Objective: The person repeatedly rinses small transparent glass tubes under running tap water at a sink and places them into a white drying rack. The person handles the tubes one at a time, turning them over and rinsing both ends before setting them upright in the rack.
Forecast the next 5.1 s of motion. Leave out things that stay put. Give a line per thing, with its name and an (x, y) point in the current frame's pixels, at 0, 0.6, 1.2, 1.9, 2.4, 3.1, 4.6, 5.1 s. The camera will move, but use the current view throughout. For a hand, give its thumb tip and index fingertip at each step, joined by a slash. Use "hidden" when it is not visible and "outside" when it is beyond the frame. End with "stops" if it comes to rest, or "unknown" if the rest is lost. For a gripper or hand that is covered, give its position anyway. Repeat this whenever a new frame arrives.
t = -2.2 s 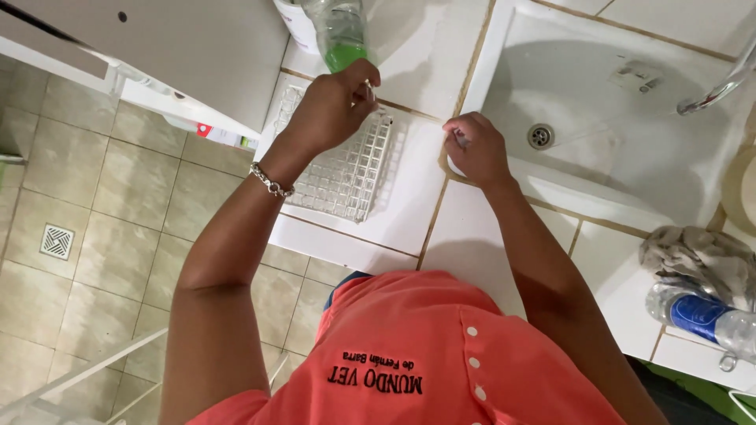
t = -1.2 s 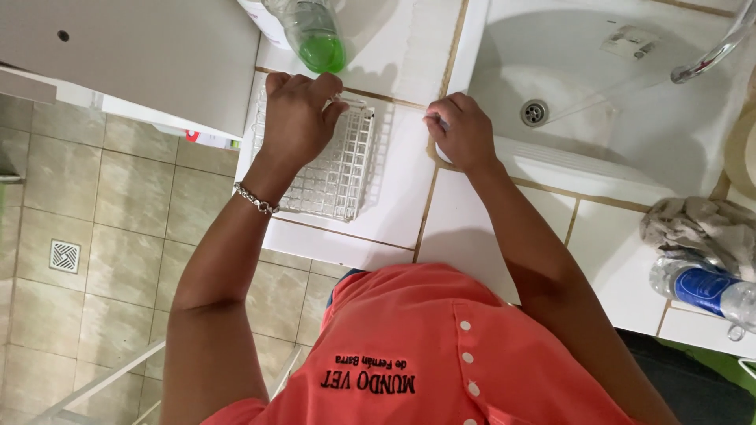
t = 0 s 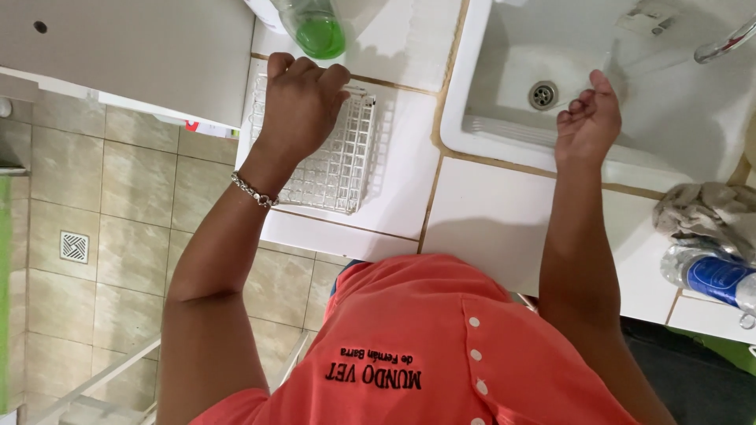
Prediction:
small clear glass tube: hidden hidden hidden hidden hidden hidden (340, 93) (366, 77)
small clear glass tube: (608, 61) (642, 83) (640, 79) (638, 80) (637, 77) (632, 82) (629, 94) (642, 86)
left hand: (339, 90)/(334, 90) (322, 95)/(336, 93) (306, 97)/(334, 99) (332, 99)/(342, 96) (348, 100)/(336, 91) (347, 100)/(337, 88) (337, 95)/(334, 47) (370, 76)/(360, 20)
right hand: (599, 87)/(594, 73) (632, 96)/(624, 100) (633, 94)/(623, 93) (633, 94)/(620, 92) (634, 92)/(620, 87) (619, 97)/(631, 83) (617, 87)/(637, 82) (636, 84)/(648, 77)

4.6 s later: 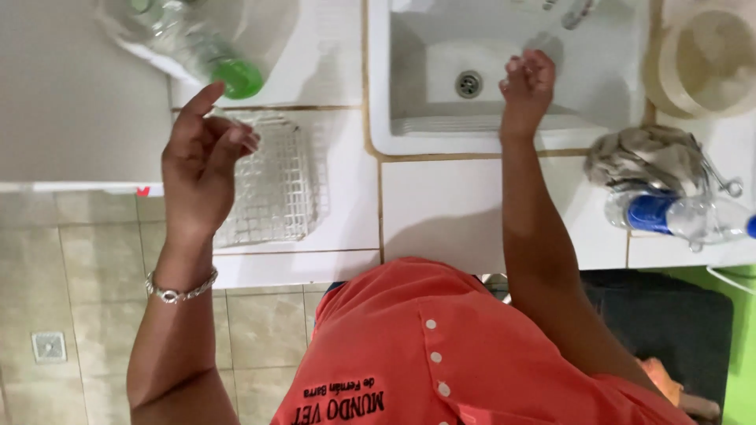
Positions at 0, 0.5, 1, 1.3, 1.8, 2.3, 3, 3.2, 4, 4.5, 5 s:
small clear glass tube: (239, 128) (265, 107) (276, 98) (303, 68) hidden hidden hidden hidden hidden hidden hidden
small clear glass tube: (527, 66) (534, 56) (519, 66) (511, 67) (523, 52) (512, 51) (527, 57) (536, 50) (528, 50) (525, 56) (561, 7)
left hand: (236, 131)/(219, 87) (266, 105)/(243, 57) (278, 96)/(258, 48) (308, 81)/(297, 31) (278, 88)/(284, 78) (292, 84)/(287, 73) (520, 71)/(513, 39) (539, 60)/(544, 32) (508, 72)/(506, 77) (523, 37)/(523, 33) (553, 6)/outside
right hand: (515, 62)/(530, 54) (528, 56)/(537, 47) (515, 66)/(515, 61) (511, 62)/(510, 61) (517, 50)/(525, 47) (534, 37)/(537, 39) (538, 50)/(531, 52) (539, 53)/(538, 52) (533, 45)/(543, 34) (536, 56)/(548, 49) (500, 96)/(501, 84)

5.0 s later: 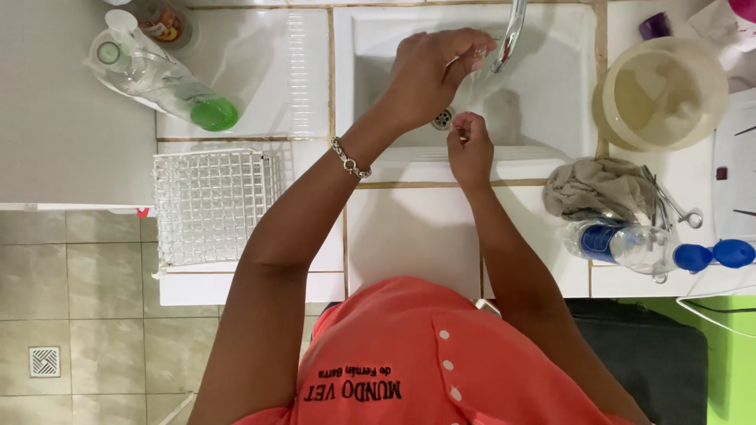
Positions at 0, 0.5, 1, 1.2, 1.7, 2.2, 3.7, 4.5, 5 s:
small clear glass tube: (480, 57) (453, 138) (205, 149) (207, 151) hidden hidden hidden hidden hidden
left hand: (473, 56)/(488, 49) (443, 139)/(449, 134) (204, 146)/(205, 138) (200, 150)/(206, 147) (230, 162)/(226, 157) (232, 165)/(223, 151) (480, 89)/(486, 86) (474, 101)/(479, 109) (471, 79)/(475, 95)
right hand: (457, 131)/(458, 120) (462, 130)/(463, 122) (461, 134)/(459, 125) (460, 135)/(457, 127) (429, 140)/(424, 131) (324, 150)/(320, 141) (479, 106)/(479, 94) (484, 85)/(485, 72) (485, 99)/(492, 86)

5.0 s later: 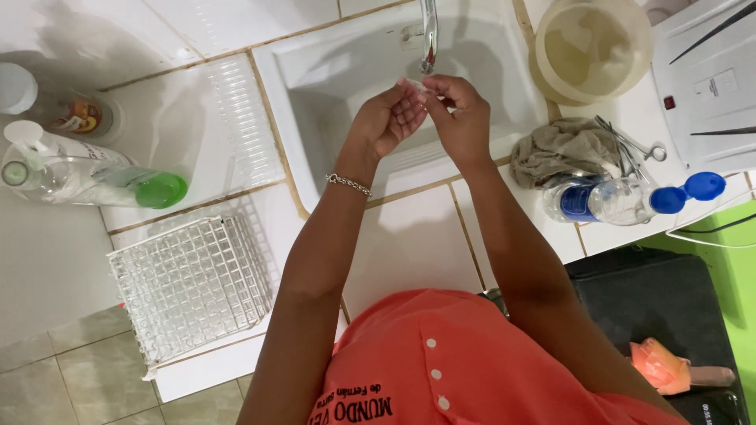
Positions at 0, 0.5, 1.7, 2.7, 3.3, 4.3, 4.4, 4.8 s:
small clear glass tube: (422, 90) (426, 95) (415, 90) (405, 97) (420, 84) (402, 120) (403, 116) (391, 90)
left hand: (406, 79)/(414, 93) (419, 83)/(422, 78) (403, 85)/(405, 83) (403, 83)/(414, 94) (424, 88)/(422, 77) (380, 120)/(383, 109) (384, 115)/(387, 105) (386, 94)/(383, 87)
right hand: (424, 95)/(427, 81) (424, 112)/(435, 100) (415, 101)/(418, 82) (412, 108)/(406, 101) (446, 124)/(444, 108) (393, 123)/(392, 109) (396, 117)/(392, 107) (407, 99)/(410, 89)

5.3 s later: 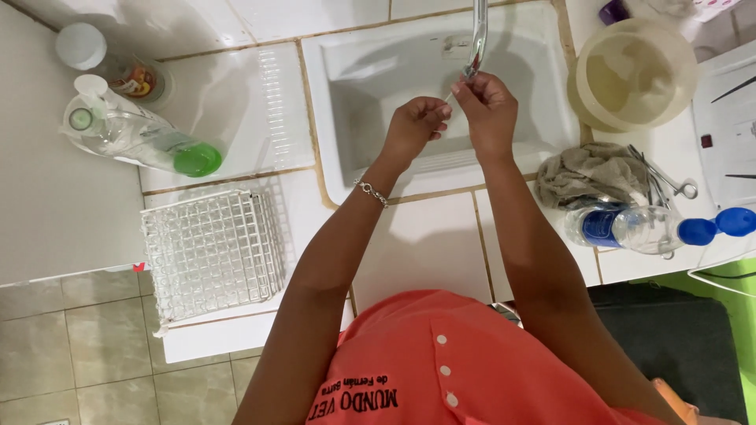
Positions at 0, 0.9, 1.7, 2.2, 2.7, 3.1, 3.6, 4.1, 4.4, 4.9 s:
small clear glass tube: (456, 91) (410, 71) (209, 196) (216, 195) (191, 193) (214, 191) hidden hidden hidden hidden
left hand: (446, 108)/(445, 109) (392, 82)/(412, 70) (209, 194)/(209, 189) (223, 192)/(216, 185) (199, 188)/(188, 182) (218, 188)/(212, 185) (232, 199)/(221, 194) (224, 194)/(229, 203) (238, 193)/(230, 186) (291, 192)/(283, 184)
right hand: (456, 86)/(462, 81) (414, 137)/(413, 129) (415, 140)/(410, 136) (415, 142)/(410, 138) (415, 142)/(409, 139) (415, 143)/(409, 139) (410, 148)/(405, 143) (328, 168)/(321, 160) (309, 169)/(306, 161) (323, 166)/(322, 161)

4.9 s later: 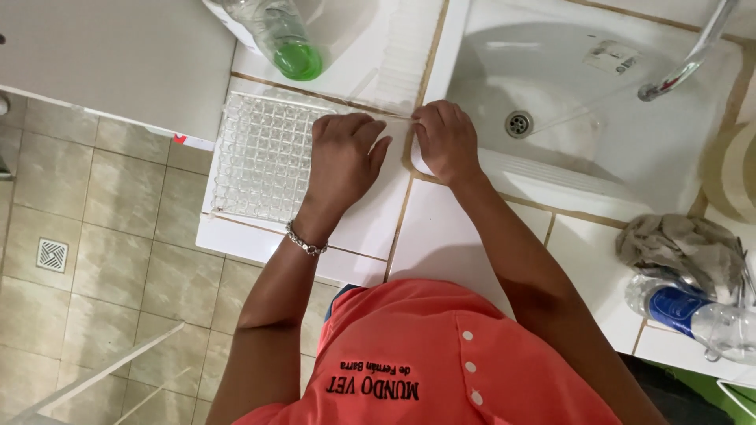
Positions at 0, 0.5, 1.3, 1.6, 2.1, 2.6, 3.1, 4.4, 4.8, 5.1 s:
small clear glass tube: (402, 118) (584, 107) (603, 107) (594, 114) (607, 104) (605, 99) (606, 87) (593, 101) (624, 75) (635, 77)
left hand: (387, 138)/(382, 126) (489, 164)/(489, 153) (577, 117)/(580, 125) (590, 99)/(587, 93) (604, 110)/(621, 96) (611, 90)/(638, 74) (586, 78)/(582, 68) (602, 85)/(616, 64) (607, 76)/(654, 44) (625, 78)/(650, 65)
right hand: (418, 123)/(420, 117) (589, 108)/(589, 102) (607, 109)/(613, 99) (599, 126)/(605, 119) (592, 120)/(598, 107) (578, 117)/(579, 114) (610, 99)/(607, 97) (583, 120)/(607, 104) (558, 126)/(574, 117) (570, 121)/(556, 124)

